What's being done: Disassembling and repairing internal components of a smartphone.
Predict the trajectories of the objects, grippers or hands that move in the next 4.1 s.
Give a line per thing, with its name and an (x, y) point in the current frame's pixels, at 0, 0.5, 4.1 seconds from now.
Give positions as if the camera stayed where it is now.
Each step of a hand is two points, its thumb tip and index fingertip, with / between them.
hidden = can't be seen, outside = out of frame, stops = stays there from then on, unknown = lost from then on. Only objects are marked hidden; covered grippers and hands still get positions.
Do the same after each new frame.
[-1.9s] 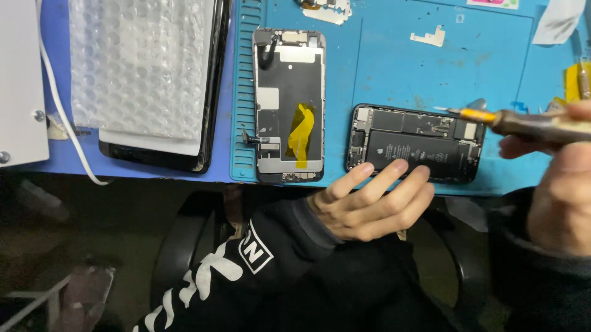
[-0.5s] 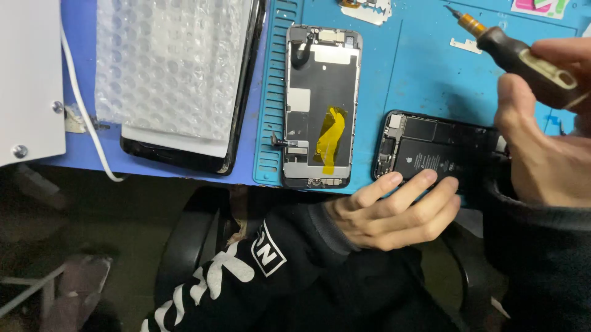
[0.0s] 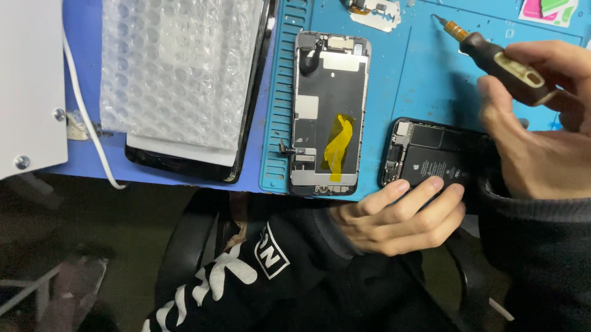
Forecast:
right hand: (500, 108)/(524, 77) (486, 95)/(503, 49) unknown

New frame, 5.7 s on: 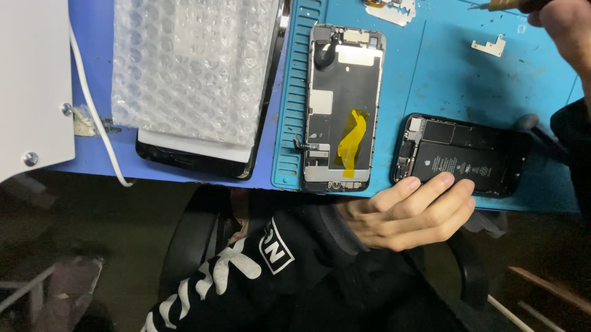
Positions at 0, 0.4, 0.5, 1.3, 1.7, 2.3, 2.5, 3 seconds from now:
black and cream screwdriver with gold collar: hidden hidden hidden outside outside (547, 11) (557, 7) hidden

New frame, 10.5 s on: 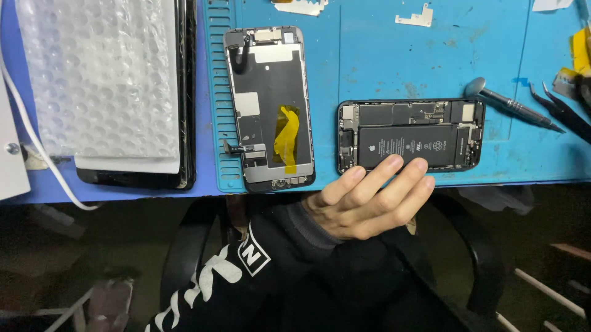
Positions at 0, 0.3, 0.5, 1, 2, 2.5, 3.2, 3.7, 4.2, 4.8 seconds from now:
slim dark gray precision screwdriver: (513, 107) (513, 107) (498, 100) (467, 129) (450, 124) (453, 128) (445, 122) (450, 118) (455, 114) (451, 119)
left hand: (414, 206)/(424, 181) (410, 202)/(425, 179) (408, 203)/(421, 179) (396, 198)/(417, 177) (390, 194)/(412, 178) (388, 195)/(412, 177) (395, 198)/(419, 178) (399, 197)/(415, 175) stops

